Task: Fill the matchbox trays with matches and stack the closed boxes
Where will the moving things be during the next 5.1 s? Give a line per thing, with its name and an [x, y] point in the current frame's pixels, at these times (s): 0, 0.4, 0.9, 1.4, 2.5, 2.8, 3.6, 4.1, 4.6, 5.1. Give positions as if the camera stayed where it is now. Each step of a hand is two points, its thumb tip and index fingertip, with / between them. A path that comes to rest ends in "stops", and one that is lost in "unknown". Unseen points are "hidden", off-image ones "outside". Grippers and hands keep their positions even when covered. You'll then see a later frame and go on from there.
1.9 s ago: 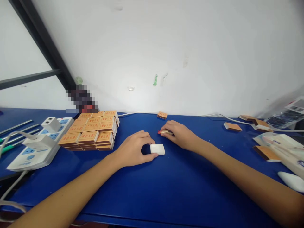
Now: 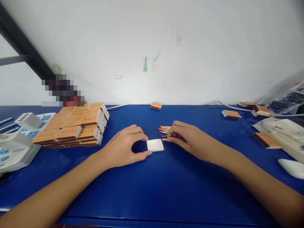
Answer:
red-tipped wooden match: [165, 139] [163, 137] [162, 140] [159, 142] [155, 151] [155, 151] hidden hidden hidden hidden
red-tipped wooden match: hidden hidden hidden hidden [165, 134] [165, 134] [156, 147] hidden hidden hidden
right hand: [168, 138]/[171, 142] [167, 138]/[173, 141] [167, 139]/[173, 144] [167, 140]/[168, 143] [169, 134]/[172, 135] [170, 134]/[175, 137] [161, 144]/[161, 147] [169, 134]/[168, 137] [167, 135]/[168, 139] [165, 135]/[169, 139]

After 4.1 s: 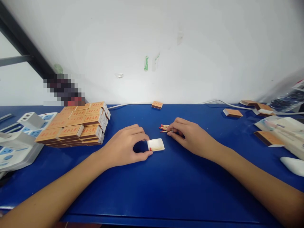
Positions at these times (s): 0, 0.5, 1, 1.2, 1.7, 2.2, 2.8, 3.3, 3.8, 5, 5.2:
red-tipped wooden match: hidden hidden hidden hidden hidden [164, 131] [168, 134] [166, 136] [156, 144] hidden hidden
right hand: [170, 132]/[169, 135] [168, 133]/[169, 137] [166, 133]/[170, 137] [166, 133]/[167, 137] [171, 128]/[170, 129] [171, 130]/[174, 133] [177, 128]/[177, 131] [170, 133]/[173, 137] [162, 142]/[161, 144] [174, 126]/[173, 127] [174, 128]/[174, 130]

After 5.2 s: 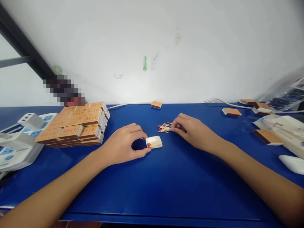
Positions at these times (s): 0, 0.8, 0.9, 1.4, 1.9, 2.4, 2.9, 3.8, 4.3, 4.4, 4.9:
red-tipped wooden match: hidden [166, 131] [166, 131] [164, 130] [155, 142] hidden hidden hidden hidden hidden hidden
red-tipped wooden match: hidden hidden hidden hidden hidden hidden hidden hidden [164, 132] [163, 131] [157, 143]
right hand: [173, 127]/[173, 129] [173, 129]/[173, 130] [173, 128]/[174, 132] [170, 130]/[171, 131] [163, 138]/[162, 139] [169, 134]/[169, 137] [166, 133]/[165, 136] [163, 136]/[163, 137] [169, 130]/[172, 134] [168, 130]/[170, 133] [169, 129]/[165, 129]

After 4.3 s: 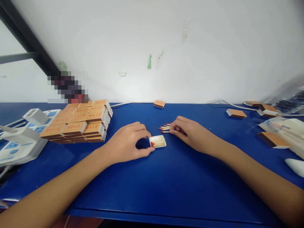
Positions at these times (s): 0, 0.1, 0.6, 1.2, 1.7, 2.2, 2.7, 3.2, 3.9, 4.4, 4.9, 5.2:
red-tipped wooden match: [166, 132] [166, 130] [160, 142] hidden hidden hidden hidden hidden hidden hidden hidden hidden
red-tipped wooden match: hidden hidden hidden hidden hidden hidden hidden hidden [166, 131] [159, 140] hidden hidden
right hand: [172, 130]/[175, 133] [171, 130]/[173, 133] [172, 128]/[167, 129] [169, 130]/[169, 131] [169, 130]/[170, 132] [171, 129]/[170, 130] [170, 127]/[165, 128] [169, 128]/[165, 127] [170, 130]/[173, 132] [164, 137]/[165, 140] [171, 127]/[170, 127] [170, 127]/[168, 127]

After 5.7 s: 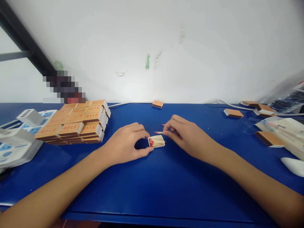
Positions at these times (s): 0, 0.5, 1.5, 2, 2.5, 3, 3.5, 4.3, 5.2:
red-tipped wooden match: hidden [165, 124] [164, 129] [156, 137] [159, 136] [158, 136] [158, 136] hidden hidden
red-tipped wooden match: hidden hidden hidden hidden [169, 124] [169, 123] [165, 126] [157, 136] hidden
right hand: [165, 131]/[165, 134] [172, 124]/[170, 126] [169, 128]/[169, 130] [162, 136]/[162, 139] [175, 124]/[176, 125] [174, 122]/[174, 125] [170, 124]/[171, 127] [164, 135]/[164, 136] [163, 141]/[164, 143]

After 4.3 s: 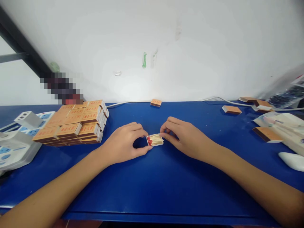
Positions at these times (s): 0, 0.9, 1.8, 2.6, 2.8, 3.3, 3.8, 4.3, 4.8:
white matchbox tray: [155, 140] [156, 141] [156, 143] [152, 136] [150, 133] [144, 123] [151, 130] [154, 133] hidden
orange matchbox sleeve: [155, 103] [155, 103] [155, 103] [155, 102] [157, 103] [166, 121] [167, 128] [168, 132] [165, 143]
left hand: [150, 146]/[149, 140] [151, 147]/[150, 141] [152, 149]/[150, 144] [149, 142]/[148, 133] [147, 139]/[146, 133] [141, 129]/[140, 126] [147, 137]/[149, 130] [150, 141]/[152, 129] [160, 160]/[157, 138]
right hand: [163, 133]/[163, 135] [162, 140]/[163, 142] [161, 143]/[158, 146] [157, 107]/[160, 102] [159, 107]/[162, 104] [165, 126]/[166, 119] [165, 135]/[164, 126] [167, 141]/[163, 128] [165, 155]/[158, 140]

